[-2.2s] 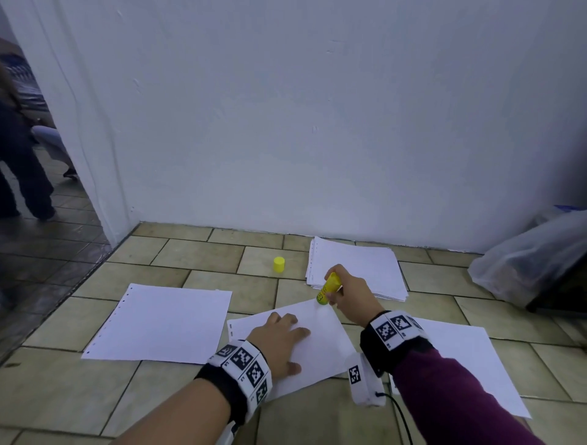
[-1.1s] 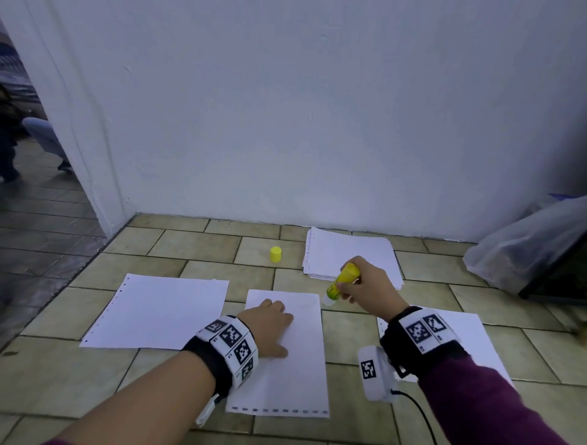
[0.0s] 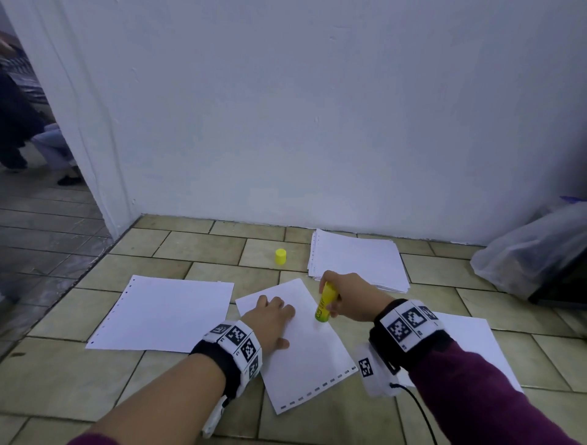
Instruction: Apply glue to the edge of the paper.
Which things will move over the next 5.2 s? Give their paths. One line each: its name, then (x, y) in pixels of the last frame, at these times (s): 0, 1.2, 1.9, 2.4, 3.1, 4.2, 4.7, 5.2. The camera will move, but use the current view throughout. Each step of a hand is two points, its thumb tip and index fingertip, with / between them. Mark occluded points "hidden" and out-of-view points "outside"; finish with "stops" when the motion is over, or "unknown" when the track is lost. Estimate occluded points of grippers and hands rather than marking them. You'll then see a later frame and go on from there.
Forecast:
yellow glue stick: (326, 302) (352, 288) (347, 330) (355, 295) (316, 282) (354, 282) (299, 259) (292, 264)
white perforated paper sheet: (293, 339) (298, 338) (298, 338) (289, 359) (297, 349) (307, 335) (305, 331) (305, 331)
left hand: (287, 341)/(288, 312) (295, 349)/(307, 321) (290, 346)/(307, 322) (303, 365)/(296, 322) (298, 348)/(295, 309) (277, 344)/(275, 304) (282, 342)/(273, 300) (281, 342)/(274, 298)
right hand: (328, 304)/(321, 291) (348, 289)/(351, 278) (348, 327)/(345, 311) (354, 293)/(357, 281) (319, 284)/(318, 271) (361, 274)/(346, 284) (293, 264)/(302, 260) (293, 268)/(307, 256)

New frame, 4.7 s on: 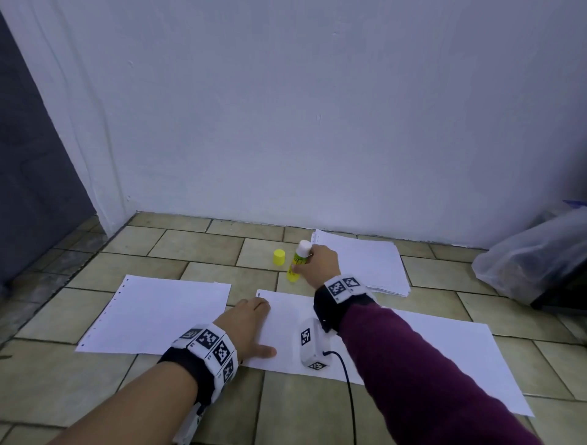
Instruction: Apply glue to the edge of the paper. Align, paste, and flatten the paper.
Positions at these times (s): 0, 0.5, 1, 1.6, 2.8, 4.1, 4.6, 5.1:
white perforated paper sheet: (457, 358) (457, 358) (449, 353) (438, 313) (313, 337) stops
left hand: (280, 346)/(271, 303) (279, 347)/(272, 301) (264, 346)/(271, 298) (265, 346)/(273, 299) (265, 348)/(265, 319) (238, 349)/(255, 322) (230, 330)/(254, 311) (260, 362)/(260, 301)
right hand: (292, 266)/(301, 262) (292, 270)/(306, 257) (397, 375)/(416, 335) (455, 329)/(446, 322) (277, 335)/(287, 321) (257, 345)/(282, 324) (264, 359)/(287, 326) (283, 327)/(284, 321)

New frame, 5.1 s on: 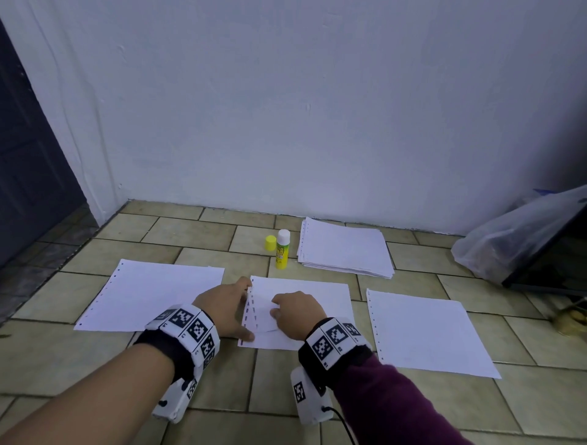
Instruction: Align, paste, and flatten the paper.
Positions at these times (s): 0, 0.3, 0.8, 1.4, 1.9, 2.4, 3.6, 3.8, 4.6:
white perforated paper sheet: (301, 312) (302, 313) (300, 313) (300, 313) (300, 313) (300, 313) (298, 313) (298, 313) (297, 338)
left hand: (254, 337)/(252, 283) (251, 338)/(252, 291) (252, 335)/(253, 289) (252, 334)/(252, 286) (252, 336)/(252, 288) (244, 311)/(250, 300) (244, 329)/(251, 290) (242, 331)/(249, 290) (277, 324)/(257, 301)
right hand: (275, 305)/(276, 301) (277, 310)/(278, 308) (273, 311)/(277, 308) (272, 314)/(276, 306) (271, 313)/(275, 305) (271, 326)/(276, 305) (275, 319)/(271, 291) (281, 321)/(267, 286) (329, 316)/(326, 297)

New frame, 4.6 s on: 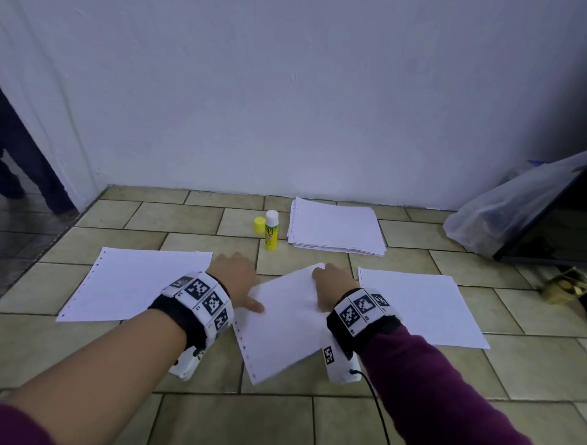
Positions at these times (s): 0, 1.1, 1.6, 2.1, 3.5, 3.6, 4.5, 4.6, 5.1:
white perforated paper sheet: (289, 318) (294, 327) (295, 338) (293, 320) (289, 334) (289, 331) (291, 337) (291, 331) (287, 311)
left hand: (268, 306)/(247, 284) (271, 320)/(259, 275) (268, 318)/(261, 298) (257, 328)/(244, 277) (267, 328)/(269, 291) (266, 332)/(266, 278) (254, 310)/(277, 285) (256, 316)/(271, 284) (257, 312)/(249, 270)
right hand: (321, 296)/(318, 278) (294, 308)/(312, 272) (284, 312)/(288, 291) (262, 323)/(259, 279) (282, 321)/(276, 296) (274, 327)/(265, 286) (299, 324)/(274, 292) (300, 309)/(277, 287) (320, 346)/(335, 272)

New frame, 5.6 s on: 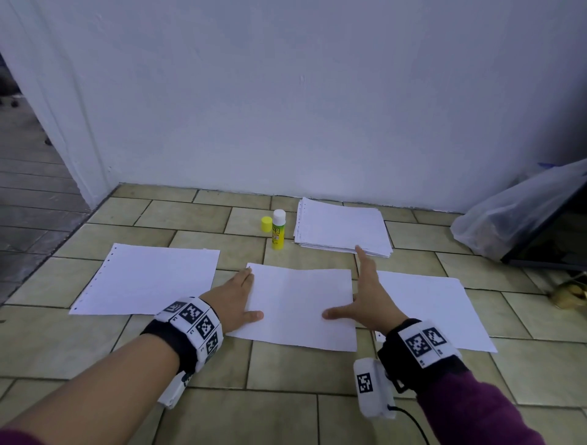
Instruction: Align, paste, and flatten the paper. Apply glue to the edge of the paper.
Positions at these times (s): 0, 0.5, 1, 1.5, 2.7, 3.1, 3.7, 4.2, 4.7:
yellow glue stick: (278, 229) (278, 229) (278, 229) (278, 229) (278, 229) (278, 229) (278, 229) (278, 229) (300, 227)
white perforated paper sheet: (296, 306) (322, 302) (371, 205) (341, 226) stops
white perforated paper sheet: (150, 279) (150, 279) (150, 279) (150, 279) (151, 280) (149, 273) (273, 304) (278, 302) (278, 301)
left hand: (265, 306)/(251, 267) (257, 294)/(251, 266) (259, 304)/(255, 270) (253, 308)/(252, 272) (213, 295)/(190, 264) (192, 267)/(186, 257) (312, 318)/(293, 307) (281, 322)/(300, 295) (282, 323)/(300, 294)
right hand: (321, 316)/(353, 247) (368, 297)/(351, 296) (404, 217)/(400, 211) (361, 235)/(361, 230) (357, 345)/(373, 276) (352, 340)/(370, 277) (374, 290)/(369, 289) (294, 238)/(302, 227) (291, 228)/(297, 227)

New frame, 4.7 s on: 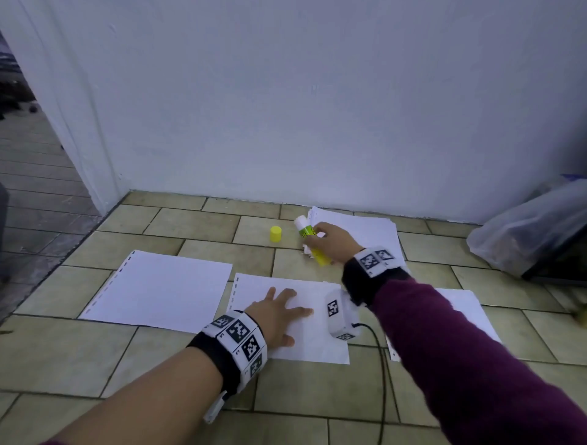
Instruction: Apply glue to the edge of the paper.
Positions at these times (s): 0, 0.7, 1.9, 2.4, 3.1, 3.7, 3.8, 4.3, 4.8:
yellow glue stick: (311, 239) (338, 268) (338, 262) (322, 272) (367, 282) (341, 266) (339, 266) (358, 309) (360, 283)
white perforated paper sheet: (287, 316) (290, 314) (294, 327) (297, 325) (305, 328) (298, 320) (298, 320) (300, 319) (298, 336)
left hand: (291, 338)/(309, 308) (304, 336)/(314, 301) (295, 334)/(292, 291) (296, 332)/(294, 288) (294, 335)/(297, 298) (293, 331)/(303, 300) (294, 331)/(302, 300) (292, 329)/(302, 302) (299, 343)/(299, 303)
right hand: (302, 240)/(307, 238) (335, 275)/(338, 260) (333, 261)/(337, 252) (320, 275)/(316, 264) (364, 283)/(364, 272) (335, 267)/(339, 258) (334, 267)/(337, 257) (354, 309)/(351, 297) (358, 280)/(362, 276)

